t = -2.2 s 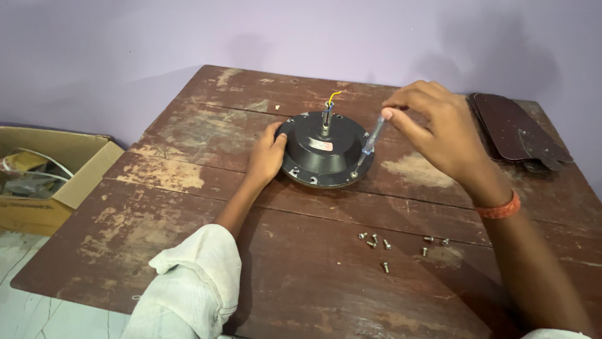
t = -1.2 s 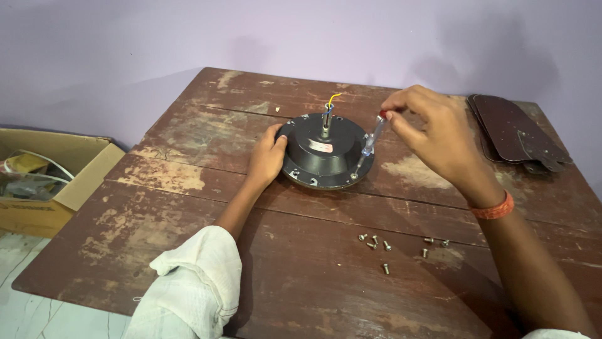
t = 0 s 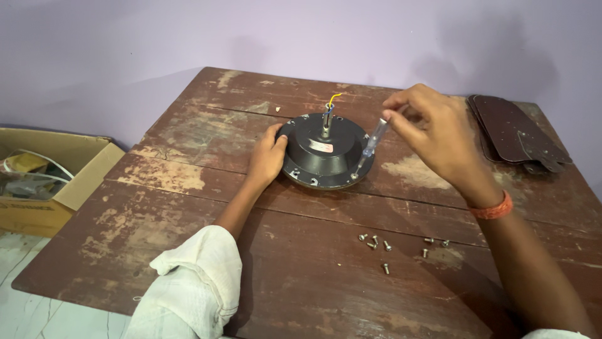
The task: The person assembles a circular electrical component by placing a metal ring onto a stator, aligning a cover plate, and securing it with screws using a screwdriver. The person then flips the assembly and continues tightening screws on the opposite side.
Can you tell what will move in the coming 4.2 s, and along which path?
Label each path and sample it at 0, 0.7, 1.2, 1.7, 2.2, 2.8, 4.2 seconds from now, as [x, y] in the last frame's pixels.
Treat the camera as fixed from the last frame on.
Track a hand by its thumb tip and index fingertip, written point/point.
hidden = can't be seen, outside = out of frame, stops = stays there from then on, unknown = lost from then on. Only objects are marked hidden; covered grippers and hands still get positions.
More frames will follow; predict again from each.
clear screwdriver with red cap: [373, 142] [371, 142] [371, 143] [372, 143] [443, 105] hidden hidden
small silver screw: [355, 176] [354, 176] [354, 176] [355, 176] [374, 151] stops
small silver screw: [375, 239] [375, 239] [375, 239] [375, 239] [375, 239] [375, 239] [344, 186]
left hand: [283, 135]/[279, 124] [282, 136]/[280, 124] [283, 136]/[281, 124] [283, 136]/[281, 124] [275, 127]/[273, 148] [274, 128]/[267, 134] [291, 153]/[279, 155]
right hand: [388, 113]/[387, 110] [387, 114]/[387, 111] [394, 116]/[388, 114] [386, 120]/[390, 112] [478, 55]/[476, 63] [384, 218]/[381, 211] [348, 184]/[348, 181]

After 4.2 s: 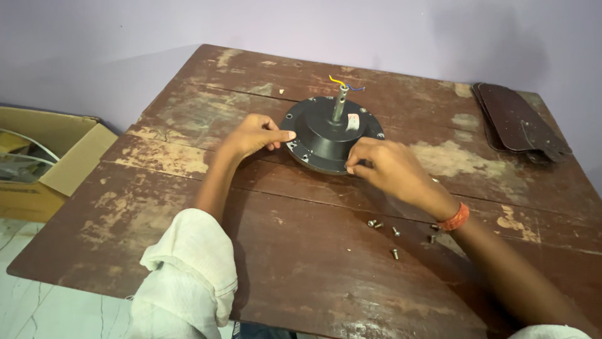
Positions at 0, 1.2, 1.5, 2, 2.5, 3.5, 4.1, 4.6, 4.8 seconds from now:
clear screwdriver with red cap: hidden [355, 138] [359, 136] [372, 132] [364, 134] [357, 131] stops
right hand: [352, 169]/[352, 166] [355, 116]/[347, 114] [357, 110]/[353, 105] [381, 88]/[374, 95] [374, 92]/[369, 100] [364, 106]/[337, 98] [359, 105]/[363, 95] [368, 96]/[372, 98] [367, 97]/[371, 97]

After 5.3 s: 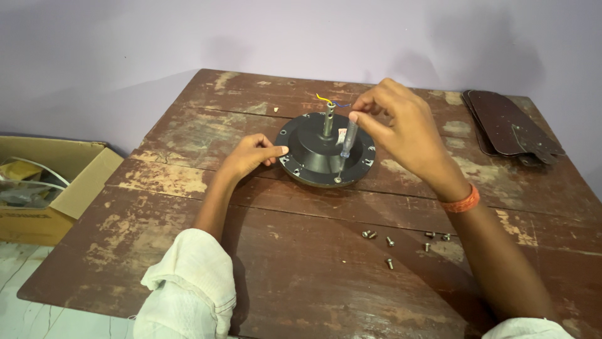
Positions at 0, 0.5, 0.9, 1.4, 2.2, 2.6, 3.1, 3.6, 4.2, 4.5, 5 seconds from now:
clear screwdriver with red cap: [348, 144] [347, 145] [347, 145] [348, 144] [342, 144] [353, 143] [369, 132] stops
small silver screw: [338, 180] [338, 179] [338, 180] [337, 179] [332, 178] [353, 175] [362, 166] stops
left hand: [285, 150]/[273, 152] [284, 150]/[274, 151] [285, 151]/[273, 155] [284, 150]/[272, 154] [276, 136]/[279, 130] [270, 128]/[271, 144] [278, 135]/[273, 136] stops
right hand: [353, 115]/[359, 112] [357, 115]/[355, 109] [358, 118]/[356, 113] [351, 121]/[358, 116] [347, 116]/[349, 110] [351, 118]/[353, 113] [375, 100]/[375, 97] [375, 103]/[388, 102] [375, 99]/[379, 98] [373, 106]/[377, 96] [375, 103]/[384, 97]

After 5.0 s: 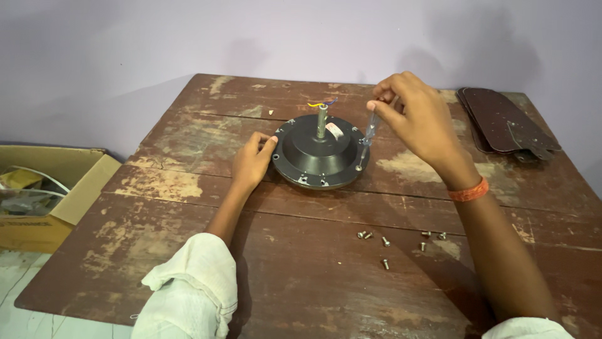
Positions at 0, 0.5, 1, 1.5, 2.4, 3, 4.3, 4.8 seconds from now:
clear screwdriver with red cap: [369, 134] [370, 132] [369, 136] [364, 132] [368, 133] [370, 134] [377, 185] [372, 173]
small silver screw: [358, 168] [358, 169] [359, 169] [359, 168] [358, 169] [359, 169] [367, 144] [367, 144]
left hand: [274, 139]/[270, 141] [274, 139]/[269, 141] [274, 139]/[270, 141] [274, 139]/[270, 141] [273, 138]/[271, 142] [273, 138]/[270, 142] [269, 134]/[265, 155] [276, 138]/[271, 135]
right hand: [369, 105]/[379, 99] [377, 101]/[378, 97] [372, 103]/[377, 95] [368, 108]/[371, 100] [371, 105]/[382, 101] [374, 106]/[389, 110] [366, 199]/[361, 200] [374, 234]/[373, 226]

